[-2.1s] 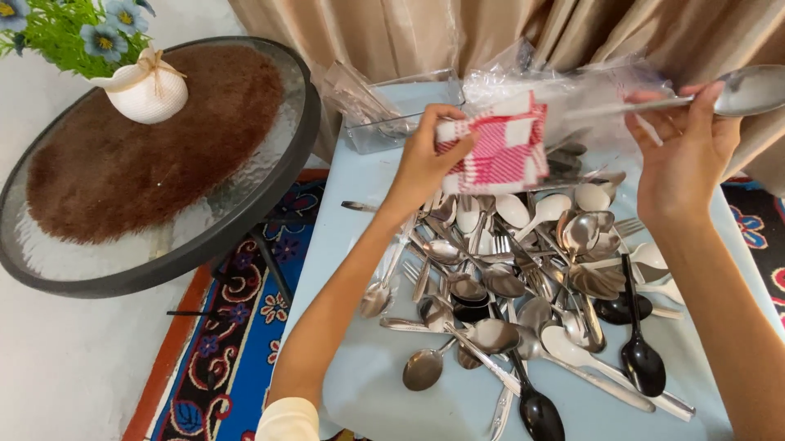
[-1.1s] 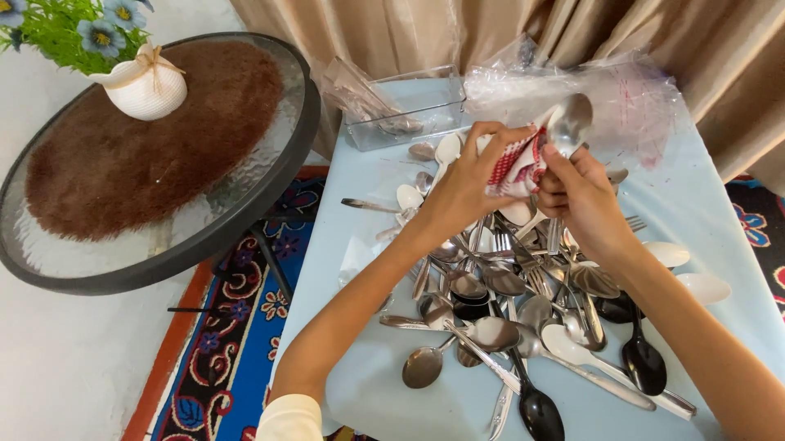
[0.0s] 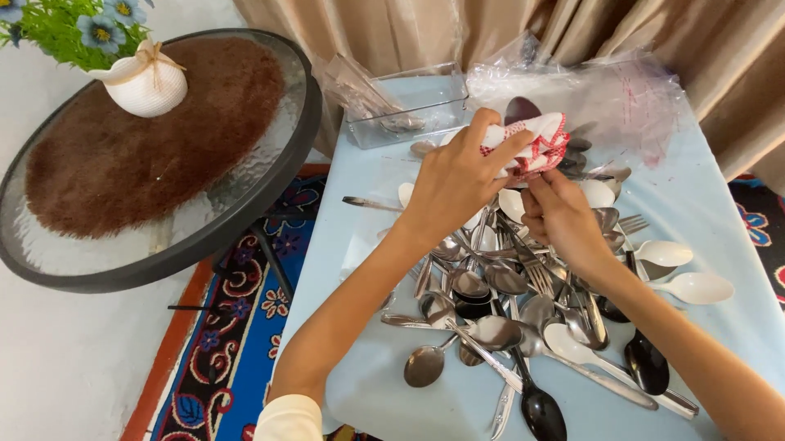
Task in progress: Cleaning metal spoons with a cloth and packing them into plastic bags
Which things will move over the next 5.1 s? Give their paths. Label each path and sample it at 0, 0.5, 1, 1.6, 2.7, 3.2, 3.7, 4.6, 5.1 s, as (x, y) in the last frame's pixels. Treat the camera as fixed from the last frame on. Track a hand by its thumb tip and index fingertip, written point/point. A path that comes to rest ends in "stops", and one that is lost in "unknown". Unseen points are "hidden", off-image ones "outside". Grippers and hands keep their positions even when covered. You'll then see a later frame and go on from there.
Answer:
red and white checkered cloth: (530, 147) (515, 160) (448, 114) (515, 138) (525, 139) (502, 137) (541, 139) (531, 169) (524, 184)
large metal spoon: (524, 115) (535, 123) (524, 161) hidden (570, 151) (544, 137) (526, 150) (548, 141) (532, 140)
left hand: (516, 165)/(530, 130) (506, 169)/(514, 143) (442, 111)/(437, 94) (503, 149)/(502, 113) (506, 147)/(513, 116) (517, 152)/(479, 109) (508, 174)/(511, 128) (520, 172)/(532, 132) (539, 177)/(532, 125)
right hand: (531, 176)/(524, 187) (540, 167)/(530, 186) (531, 170)/(550, 172) (546, 166)/(550, 164) (560, 154)/(572, 174) (548, 159)/(547, 172) (532, 172)/(538, 160) (551, 165)/(547, 173) (538, 183)/(536, 181)

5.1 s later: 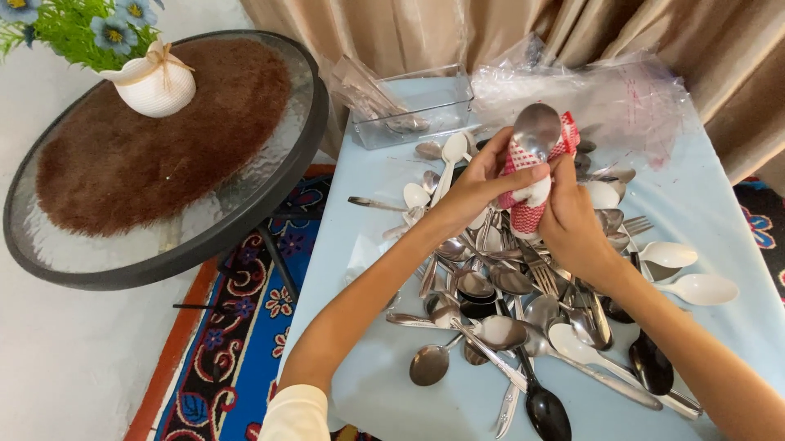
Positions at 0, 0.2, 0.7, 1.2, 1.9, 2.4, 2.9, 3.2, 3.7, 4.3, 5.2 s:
red and white checkered cloth: (530, 184) (517, 181) (525, 184) (523, 187) (515, 193) (574, 132) (542, 139) (603, 125) (533, 165) (548, 167) (612, 113)
large metal spoon: (538, 141) (523, 141) (538, 154) (536, 145) (480, 122) (483, 128) (561, 191) (509, 177) (500, 176) (514, 174) (512, 148)
left hand: (545, 177)/(538, 125) (537, 167)/(525, 127) (543, 179)/(527, 128) (539, 144)/(541, 104) (502, 123)/(528, 134) (484, 142)/(497, 163) (557, 216)/(537, 238) (500, 172)/(485, 206) (502, 173)/(517, 175) (512, 171)/(512, 194) (505, 157)/(495, 164)
right hand: (544, 183)/(542, 181) (528, 203)/(526, 172) (508, 213)/(519, 145) (527, 179)/(522, 167) (526, 186)/(521, 196) (600, 121)/(581, 115) (560, 164)/(572, 108) (619, 114)/(639, 90) (517, 189)/(537, 159) (530, 178)/(554, 164) (611, 120)/(634, 99)

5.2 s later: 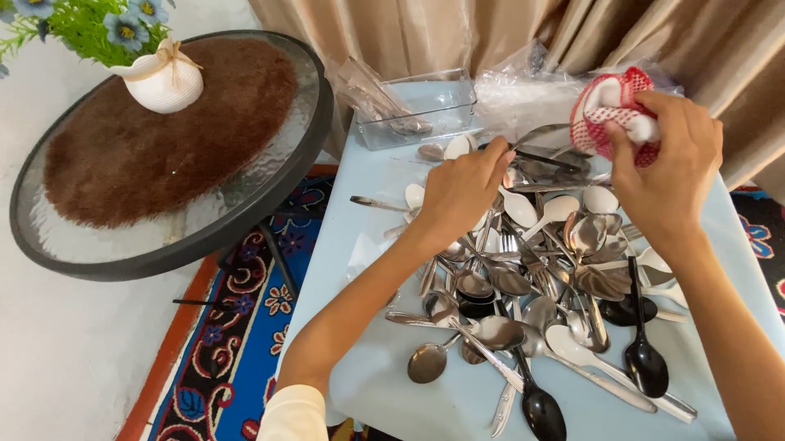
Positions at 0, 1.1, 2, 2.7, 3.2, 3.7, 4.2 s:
red and white checkered cloth: (613, 116) (570, 170) (619, 137) (545, 176) (545, 216) (502, 198) (500, 180)
large metal spoon: (515, 148) hidden (528, 157) (539, 144) (558, 161) (593, 141) (621, 148)
left hand: (508, 157)/(497, 164) (529, 182)/(530, 170) (525, 166)/(522, 180) (536, 158)/(536, 169) (542, 179)/(536, 204) (513, 165)/(516, 172) (499, 159)/(502, 149)
right hand: (612, 123)/(635, 103) (547, 158)/(567, 150) (630, 106)/(638, 100) (587, 151)/(573, 133) (561, 148)/(566, 137) (613, 131)/(649, 120) (645, 119)/(670, 121)

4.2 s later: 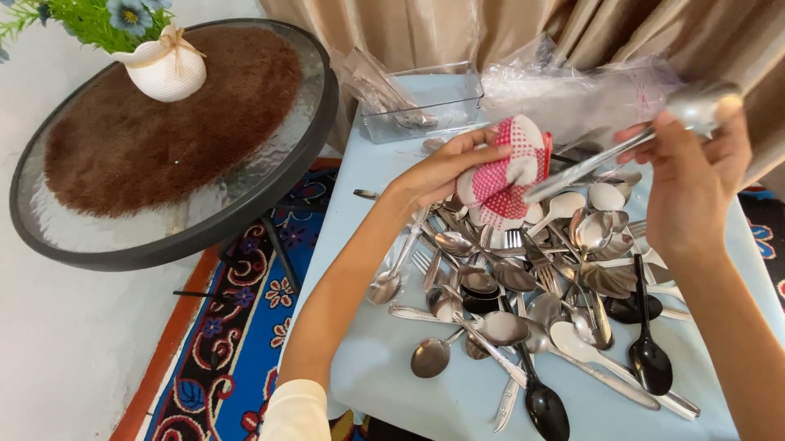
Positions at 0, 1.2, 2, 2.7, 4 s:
red and white checkered cloth: (507, 175) (523, 197) (508, 187) (535, 163) (510, 158)
large metal spoon: (632, 145) (581, 151) (654, 120) hidden (559, 161)
left hand: (506, 154)/(509, 144) (557, 175)/(555, 154) (538, 164)/(530, 143) (546, 156)/(557, 136) (517, 163)/(515, 126)
right hand: (658, 115)/(683, 117) (570, 157)/(550, 179) (648, 115)/(628, 136) (549, 193)/(539, 207) (576, 166)/(579, 168)

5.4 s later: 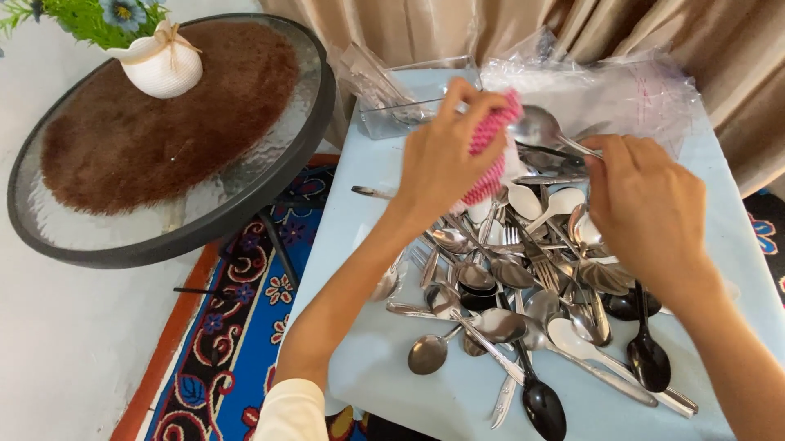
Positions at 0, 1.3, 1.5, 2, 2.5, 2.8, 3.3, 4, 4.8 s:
red and white checkered cloth: (491, 147) (450, 171) (475, 208) (506, 235) stops
large metal spoon: (572, 143) (563, 156) (576, 147) (607, 115) (605, 163) (601, 169) (594, 174) stops
clear plastic bag with a spoon inside: (388, 265) (388, 265) (388, 265) (388, 265) (394, 247) (389, 246) (406, 224) (477, 294) (468, 294)
left hand: (502, 129)/(506, 107) (480, 138)/(474, 133) (511, 189)/(507, 177) (548, 231)/(546, 201) (411, 191)/(376, 184) (403, 193)/(394, 188) (405, 164)/(392, 147) (487, 223)/(495, 211) (505, 218)/(507, 210)
right hand: (593, 162)/(593, 149) (589, 168)/(587, 161) (601, 158)/(600, 153) (631, 132)/(628, 123) (628, 177)/(623, 175) (625, 181)/(621, 179) (615, 185)/(614, 185) stops

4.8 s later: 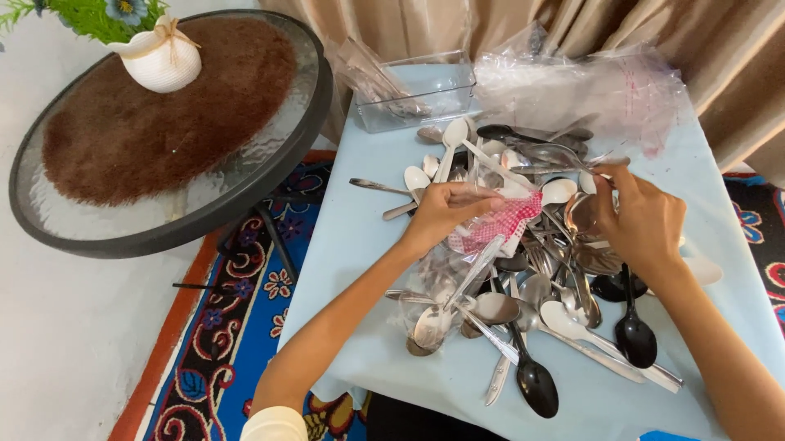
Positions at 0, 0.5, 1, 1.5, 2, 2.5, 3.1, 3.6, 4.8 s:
large metal spoon: (581, 165) (603, 150) (573, 115) (527, 141) (549, 129) (592, 125) (616, 137) (592, 106) (526, 145)
clear plastic bag with a spoon inside: (461, 267) (450, 265) (442, 265) (439, 268) (433, 268) stops
left hand: (497, 205)/(499, 199) (492, 208)/(491, 198) (491, 207)/(492, 198) (485, 210)/(478, 209) (485, 205)/(491, 194) (486, 207)/(493, 196) (484, 207)/(483, 196) (486, 208)/(483, 199) (490, 213)/(487, 193)
right hand: (603, 179)/(602, 175) (592, 129)/(617, 109) (572, 67)/(603, 66) (514, 108)/(544, 103) (549, 82)/(578, 79) (604, 59)/(634, 77) (625, 60)/(675, 70) (634, 57)/(649, 52) (542, 119)/(549, 121)

